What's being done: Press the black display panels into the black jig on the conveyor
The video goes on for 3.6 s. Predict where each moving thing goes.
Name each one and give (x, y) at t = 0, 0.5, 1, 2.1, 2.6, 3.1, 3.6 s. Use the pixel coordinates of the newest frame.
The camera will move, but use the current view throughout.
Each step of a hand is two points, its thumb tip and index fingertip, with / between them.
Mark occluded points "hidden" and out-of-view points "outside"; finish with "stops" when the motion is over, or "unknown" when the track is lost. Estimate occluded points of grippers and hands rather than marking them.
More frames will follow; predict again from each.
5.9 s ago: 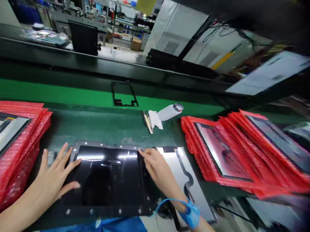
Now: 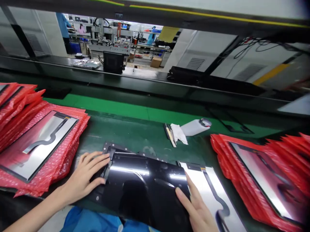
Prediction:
black display panel: (147, 190) (137, 181) (134, 182) (131, 180) (129, 180) (127, 179) (126, 179)
left hand: (103, 177)/(109, 160) (103, 175)/(109, 157) (101, 172)/(107, 157) (104, 173)/(106, 157) (110, 166)/(111, 147) (100, 181)/(105, 159) (97, 184)/(104, 162)

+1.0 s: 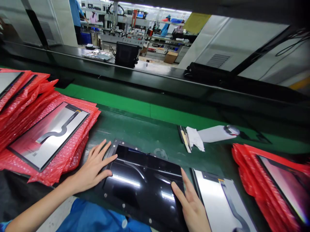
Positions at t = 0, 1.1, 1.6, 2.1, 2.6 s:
black display panel: (145, 186) (140, 182) (139, 181) (136, 180) (135, 179)
left hand: (109, 170)/(117, 155) (112, 171)/(115, 154) (118, 164)/(121, 144) (108, 178)/(114, 157) (105, 180)/(113, 159)

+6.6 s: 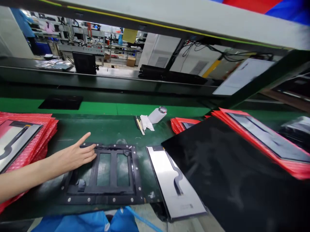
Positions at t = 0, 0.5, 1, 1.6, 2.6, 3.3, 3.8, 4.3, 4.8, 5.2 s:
black display panel: hidden (125, 177) (120, 175) (120, 176) (122, 177) (106, 184) (101, 179) (100, 175) (98, 174) (103, 171)
left hand: (82, 158)/(95, 159) (75, 180)/(81, 162) (74, 174)/(79, 155) (73, 170)/(79, 155) (75, 188)/(82, 159) (85, 164)/(84, 144) (83, 164)/(83, 145) (69, 183)/(77, 161) (77, 187)/(77, 159) (80, 186)/(74, 159)

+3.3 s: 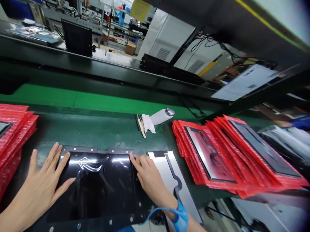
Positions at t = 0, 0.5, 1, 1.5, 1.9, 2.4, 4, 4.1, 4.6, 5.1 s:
black display panel: (97, 187) (92, 181) (90, 176) (89, 175) (94, 173) (100, 171) (74, 93) (52, 91) stops
black display panel with silver back: (173, 184) (173, 184) (173, 184) (173, 184) (173, 184) (173, 184) (173, 184) (178, 186) (205, 202) (251, 121)
left hand: (73, 177)/(71, 151) (70, 177)/(70, 151) (51, 203)/(62, 174) (61, 209)/(62, 171) (65, 206)/(57, 173) (63, 202)/(57, 174) (67, 82)/(62, 77) (70, 82)/(65, 76) (104, 85)/(101, 78) (145, 102)/(144, 95)
right hand: (141, 168)/(129, 154) (133, 171)/(121, 160) (133, 208)/(138, 165) (138, 188)/(137, 169) (114, 164)/(105, 151) (102, 158)/(99, 147) unknown

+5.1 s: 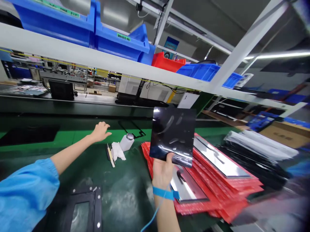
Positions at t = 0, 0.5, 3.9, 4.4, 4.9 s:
black display panel with silver back: (173, 137) (170, 141) (52, 228) outside outside
left hand: (110, 132)/(109, 127) (129, 135)/(128, 131) outside/(14, 214) outside/(12, 218) outside/(11, 219)
right hand: (174, 150)/(175, 144) (170, 152)/(177, 149) (85, 198)/(99, 181) (78, 204)/(99, 184) (78, 205)/(97, 189)

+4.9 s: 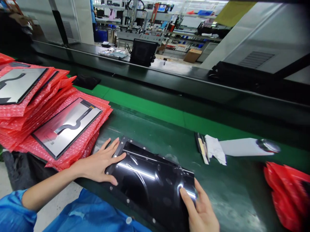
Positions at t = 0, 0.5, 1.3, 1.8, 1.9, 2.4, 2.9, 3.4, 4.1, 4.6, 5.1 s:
black display panel with silver back: (153, 186) (149, 181) (147, 178) (144, 178) (144, 179) (144, 177) (148, 179) (148, 179) (166, 182) (164, 101) (148, 106)
left hand: (116, 183)/(128, 155) (119, 168)/(126, 153) (124, 160)/(129, 143) (110, 172)/(120, 157) (111, 170)/(120, 156) unknown
right hand: (184, 184)/(192, 177) (199, 190)/(188, 174) (192, 190)/(179, 173) outside/(194, 187) (180, 229)/(192, 184) (188, 214)/(190, 191) (190, 195)/(187, 175) (162, 161)/(152, 148) (200, 169)/(195, 149) (211, 204)/(210, 190) unknown

